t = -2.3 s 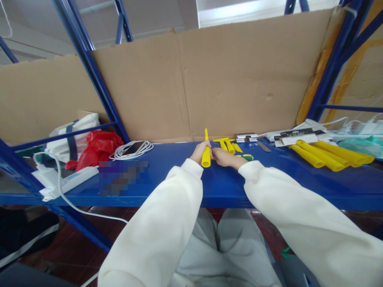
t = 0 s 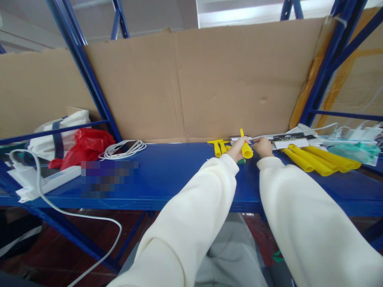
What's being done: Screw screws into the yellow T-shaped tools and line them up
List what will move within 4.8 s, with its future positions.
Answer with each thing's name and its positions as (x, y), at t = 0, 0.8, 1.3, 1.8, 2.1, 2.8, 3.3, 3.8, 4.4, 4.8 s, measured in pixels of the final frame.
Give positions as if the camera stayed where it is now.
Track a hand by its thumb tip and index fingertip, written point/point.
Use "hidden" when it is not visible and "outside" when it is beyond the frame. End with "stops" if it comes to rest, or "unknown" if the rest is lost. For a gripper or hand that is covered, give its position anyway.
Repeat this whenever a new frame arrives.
yellow T-shaped scraper tool: (245, 147) (210, 146) (199, 153) (201, 155) (202, 156) (202, 156) (202, 157) (201, 158) stops
green and yellow screwdriver: (241, 161) (241, 161) (241, 161) (241, 161) (241, 161) (241, 161) (241, 161) (228, 161) (225, 148) (225, 145)
left hand: (250, 142)/(249, 140) (215, 137)/(214, 134) (202, 146)/(204, 143) (206, 148)/(207, 144) (206, 149)/(207, 145) (207, 149)/(207, 144) (206, 149)/(206, 145) (205, 151)/(201, 143) (206, 152)/(203, 143) (207, 154)/(205, 144)
right hand: (254, 145)/(251, 141) (244, 151)/(238, 152) (245, 152)/(238, 154) (249, 152)/(243, 149) (248, 150)/(243, 145) (248, 151)/(241, 150) (248, 147)/(242, 146) (231, 161)/(230, 161) (228, 153)/(226, 150) (228, 150)/(225, 146)

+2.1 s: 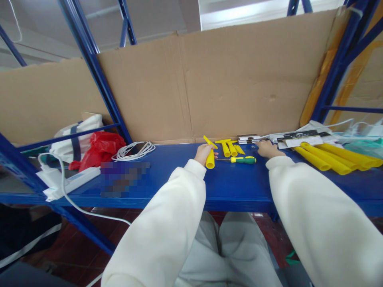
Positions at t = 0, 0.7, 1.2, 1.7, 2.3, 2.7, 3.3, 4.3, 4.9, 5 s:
green and yellow screwdriver: (243, 159) (243, 159) (243, 159) (242, 160) (238, 148) stops
left hand: (215, 148)/(215, 144) (215, 148)/(216, 144) (214, 149)/(214, 145) (214, 151)/(209, 143) (215, 152)/(211, 143) (216, 154)/(213, 144) stops
right hand: (257, 149)/(251, 144) (257, 150)/(249, 149) (256, 146)/(250, 145) (240, 161)/(239, 160) (237, 153)/(234, 149) (237, 149)/(234, 146) (240, 148)/(236, 143) (240, 149)/(240, 148) stops

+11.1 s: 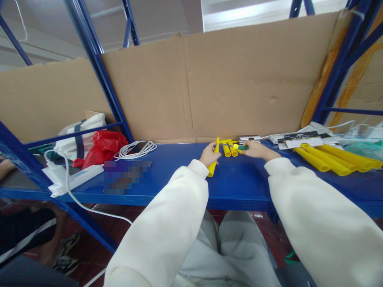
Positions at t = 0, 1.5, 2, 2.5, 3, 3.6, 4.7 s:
green and yellow screwdriver: (241, 147) (241, 147) (241, 147) (241, 146) (241, 146) (242, 155) (246, 159)
left hand: (219, 155)/(217, 143) (220, 155)/(217, 143) (219, 155)/(217, 143) (219, 156)/(217, 143) (218, 155)/(216, 142) (214, 149)/(208, 138) (213, 147)/(208, 139)
right hand: (242, 152)/(241, 151) (243, 152)/(241, 151) (243, 153)/(240, 152) (243, 152)/(240, 152) (245, 154)/(242, 150) (247, 160)/(241, 157) (219, 161)/(217, 161)

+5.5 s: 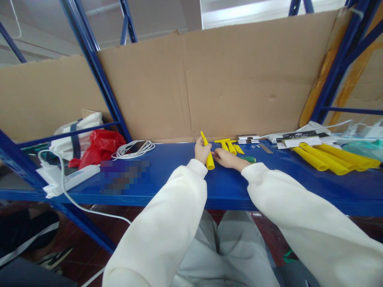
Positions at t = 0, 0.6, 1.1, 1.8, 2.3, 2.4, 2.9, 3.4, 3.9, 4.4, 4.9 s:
yellow T-shaped scraper tool: (209, 155) (209, 156) (210, 157) (211, 156) (211, 156) (214, 156) (247, 151) (248, 150) (212, 146) (213, 154) (215, 150)
left hand: (211, 146)/(204, 135) (211, 146)/(205, 136) (213, 147)/(206, 136) (215, 147)/(208, 135) (215, 146)/(210, 135) (219, 147)/(216, 137) (255, 143)/(254, 139) (254, 144)/(256, 141) (218, 143)/(218, 125) (214, 157)/(224, 143) (215, 156)/(227, 144)
right hand: (214, 156)/(212, 158) (256, 146)/(256, 145) unknown

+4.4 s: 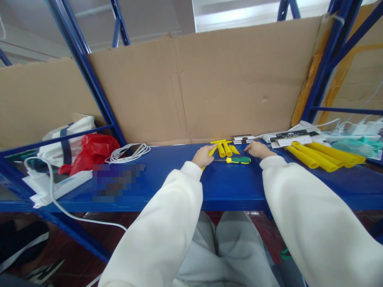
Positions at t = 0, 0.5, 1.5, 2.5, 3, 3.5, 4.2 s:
yellow T-shaped scraper tool: (209, 155) (211, 151) (216, 152) stops
thin metal blade: hidden hidden hidden (226, 146) (225, 145) (235, 136) hidden
left hand: (210, 158)/(219, 144) (211, 157)/(222, 145) (211, 157)/(225, 152) (211, 160)/(226, 146) (212, 161)/(225, 149) stops
right hand: (250, 151)/(243, 153) (251, 150)/(246, 148) (232, 150)/(232, 152) (229, 146)/(231, 147) (229, 146)/(231, 148) (241, 138)/(241, 141) unknown

